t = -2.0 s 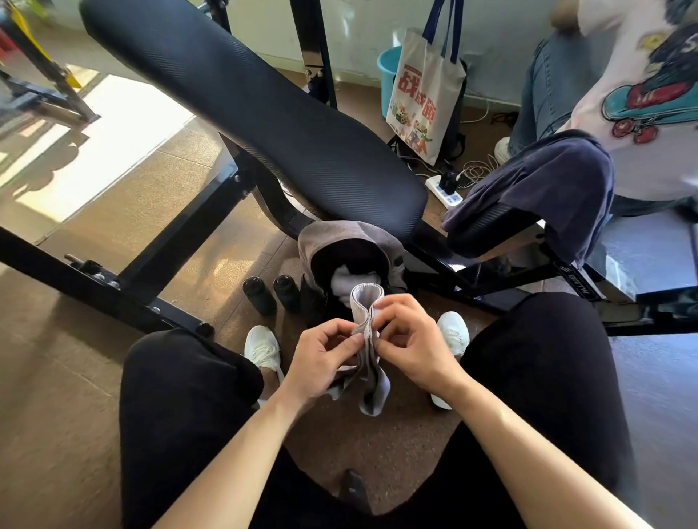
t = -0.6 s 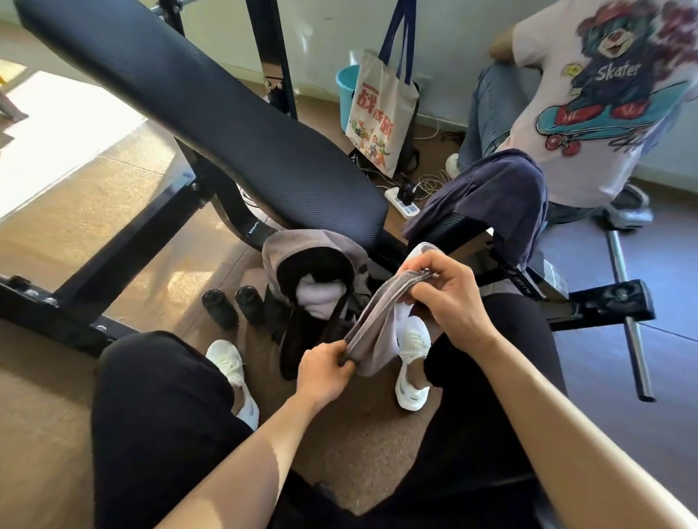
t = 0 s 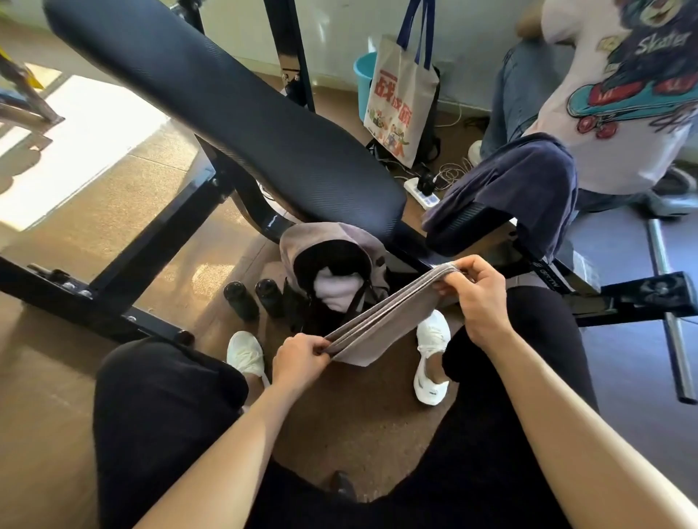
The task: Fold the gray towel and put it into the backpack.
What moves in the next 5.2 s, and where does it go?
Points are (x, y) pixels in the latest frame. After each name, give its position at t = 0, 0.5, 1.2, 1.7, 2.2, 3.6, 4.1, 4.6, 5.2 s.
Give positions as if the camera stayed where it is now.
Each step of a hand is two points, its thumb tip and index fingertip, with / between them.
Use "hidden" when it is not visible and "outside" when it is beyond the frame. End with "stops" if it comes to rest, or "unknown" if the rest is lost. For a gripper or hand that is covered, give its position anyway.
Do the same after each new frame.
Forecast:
gray towel: (387, 319) (368, 312) (358, 330) (364, 322) (357, 320) (361, 333) (357, 326) (343, 320) (355, 318)
left hand: (326, 354)/(333, 344) (292, 327)/(291, 337) (270, 292)/(290, 314) (308, 316)/(303, 316) (282, 292)/(284, 302) (330, 312)/(345, 295) (347, 310)/(337, 302) (332, 305)/(318, 300) (343, 313)/(349, 288)
right hand: (446, 276)/(446, 273) (439, 255)/(442, 261) (424, 277)/(422, 285) (433, 270)/(433, 276) (427, 272)/(431, 275) (371, 316)/(366, 311) (374, 294)/(376, 295) (351, 353)/(347, 294) (354, 335)/(345, 301)

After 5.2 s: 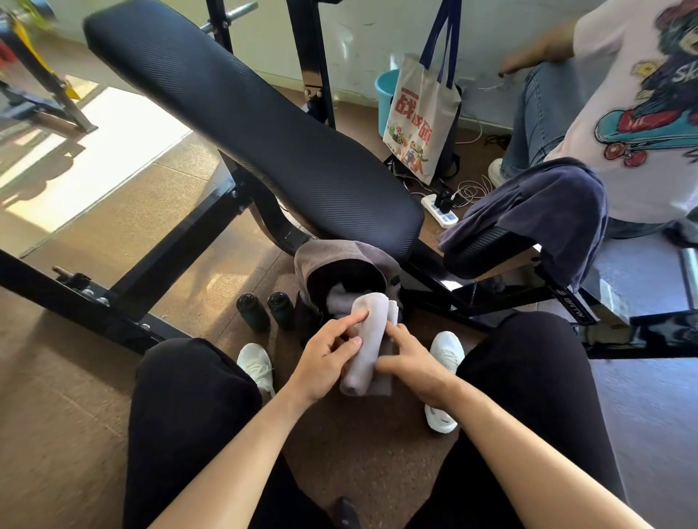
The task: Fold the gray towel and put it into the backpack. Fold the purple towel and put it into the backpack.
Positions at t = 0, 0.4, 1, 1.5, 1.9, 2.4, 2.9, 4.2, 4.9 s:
gray towel: (369, 344) (377, 342) (351, 353) (341, 285) (346, 303) (351, 300) (353, 294) hidden hidden
dark purple towel: (573, 218) (573, 218) (573, 218) (573, 218) hidden hidden hidden (527, 227) (513, 273)
purple towel: (519, 203) (519, 203) (519, 203) (519, 203) (519, 203) (519, 203) (519, 203) (531, 206) (493, 225)
gray and black backpack: (346, 281) (346, 281) (346, 281) (343, 280) (347, 263) (346, 258) (349, 277) (355, 302) (355, 302)
left hand: (356, 338)/(363, 312) (377, 352)/(374, 323) (367, 361)/(355, 317) (331, 312)/(350, 284) (359, 327)/(368, 310) (358, 317)/(359, 315) (359, 321)/(364, 319) (520, 217)/(521, 221) (436, 212)/(450, 202)
right hand: (367, 362)/(359, 325) (383, 328)/(373, 324) (371, 323)/(368, 312) (364, 256)/(359, 238) (364, 235)/(353, 226) (361, 229)/(350, 218) (370, 253)/(362, 240) (567, 234)/(572, 230) (622, 215)/(614, 213)

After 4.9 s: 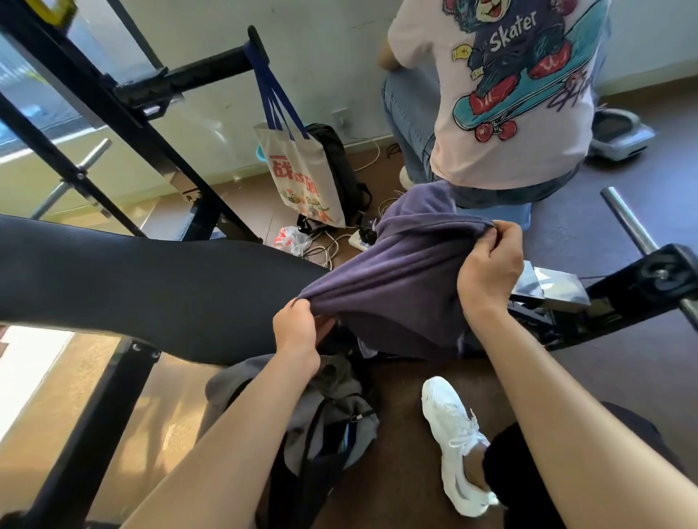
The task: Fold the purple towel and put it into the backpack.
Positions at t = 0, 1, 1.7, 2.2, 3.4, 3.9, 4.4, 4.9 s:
dark purple towel: (453, 294) (402, 404) (350, 393) (324, 395) outside (311, 510) (282, 518) outside
purple towel: (393, 273) (277, 354) (248, 312) (246, 329) stops
left hand: (306, 308)/(314, 292) (220, 296)/(229, 278) (134, 308)/(129, 307) (221, 415)/(207, 399) outside outside outside outside
right hand: (494, 229)/(486, 227) (372, 338)/(372, 346) (323, 350)/(311, 351) (270, 365)/(274, 377) (271, 525)/(269, 520) (349, 418)/(364, 432) (375, 424)/(387, 449) (270, 513)/(291, 520)

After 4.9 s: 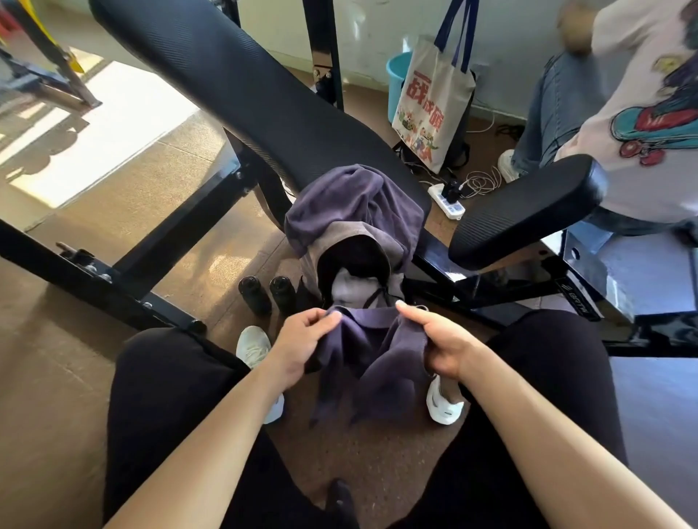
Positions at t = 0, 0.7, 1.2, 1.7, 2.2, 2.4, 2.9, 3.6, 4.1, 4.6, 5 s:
dark purple towel: (369, 354) (364, 359) (364, 359) (364, 360) (364, 365) (368, 359) (390, 344) (403, 334) (371, 321) (355, 329) (372, 327)
left hand: (338, 315)/(341, 325) (357, 318)/(364, 321) (364, 328)/(375, 317) (361, 327)/(364, 312) (361, 326)/(356, 316) (357, 324)/(352, 316) (368, 348)/(361, 339) (352, 344)/(339, 347) (300, 300)/(295, 283) (284, 283)/(281, 292) (350, 309)/(341, 321)
right hand: (388, 307)/(388, 324) (373, 335)/(364, 315) (359, 332)/(363, 328) (372, 329)/(376, 325) (367, 329)/(360, 312) (373, 320)/(376, 318) (406, 299)/(403, 294) (444, 290)/(449, 276) (453, 280)/(455, 280) (436, 286)/(438, 296) (397, 305)/(395, 309)

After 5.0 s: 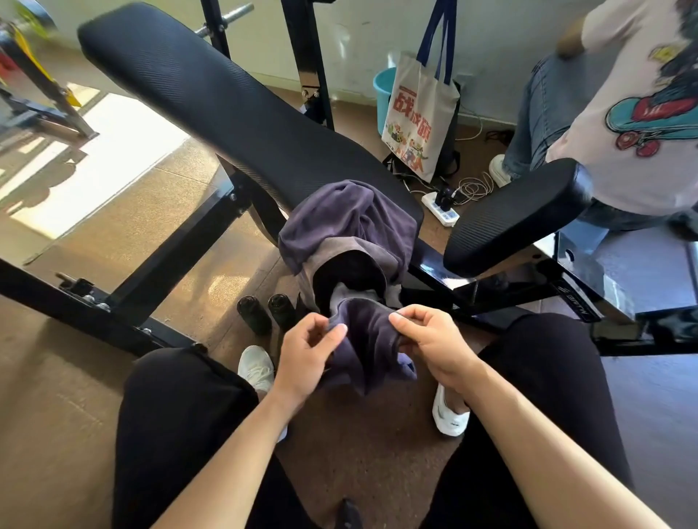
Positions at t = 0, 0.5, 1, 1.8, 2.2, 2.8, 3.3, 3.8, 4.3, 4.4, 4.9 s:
dark purple towel: (366, 344) (368, 358) (373, 357) (391, 328) (391, 345) (394, 342) (414, 339) (420, 333) (414, 334) (412, 336) (389, 345)
left hand: (343, 327)/(336, 339) (363, 339)/(363, 340) (358, 350)/(353, 333) (352, 360)/(364, 345) (320, 382)/(347, 366) (322, 382)/(333, 373) (339, 382)/(370, 377) (349, 385)/(368, 383) (356, 399)/(353, 394) (352, 382)/(347, 382) (329, 333)/(317, 346)
right hand: (391, 319)/(390, 324) (373, 340)/(367, 310) (387, 321)/(387, 315) (420, 294)/(425, 282) (447, 298)/(447, 290) (450, 293)/(450, 288) (467, 283)/(466, 278) (470, 282)/(467, 275) (471, 280)/(468, 274) (476, 277)/(474, 273) (463, 280)/(461, 285)

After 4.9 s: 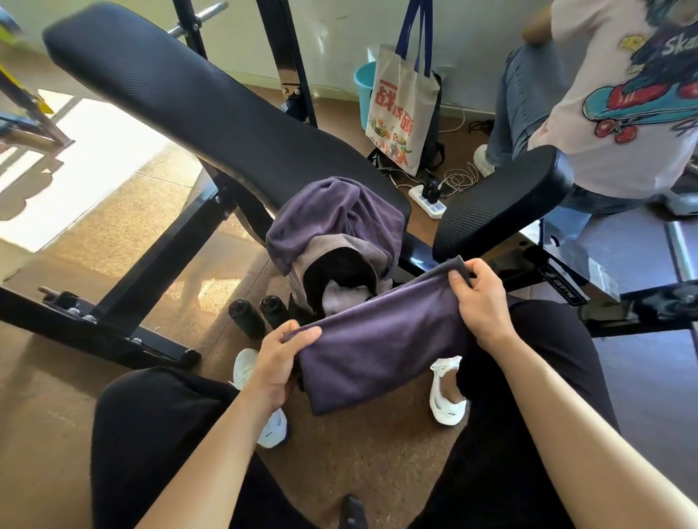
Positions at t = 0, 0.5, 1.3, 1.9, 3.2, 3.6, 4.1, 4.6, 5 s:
dark purple towel: (382, 340) (377, 319) (363, 357) (363, 338) (383, 317) (368, 342) (334, 341) (342, 289) (338, 298)
gray and black backpack: (338, 278) (338, 278) (338, 278) (338, 278) (338, 278) (338, 278) (338, 278) (338, 270) (340, 253)
left hand: (321, 332)/(309, 345) (298, 313)/(305, 311) (337, 318)/(348, 331) (331, 315)/(321, 303) (357, 344)/(362, 332) (372, 345)/(352, 314) (345, 352)/(343, 320) (340, 311)/(353, 301) (362, 308)/(366, 290)
right hand: (451, 271)/(450, 276) (450, 271)/(448, 274) (370, 316)/(375, 327) (376, 317)/(367, 301) (398, 293)/(391, 298) (375, 309)/(362, 311) (369, 307)/(371, 300) (355, 233)/(349, 235) (353, 219)/(349, 226)

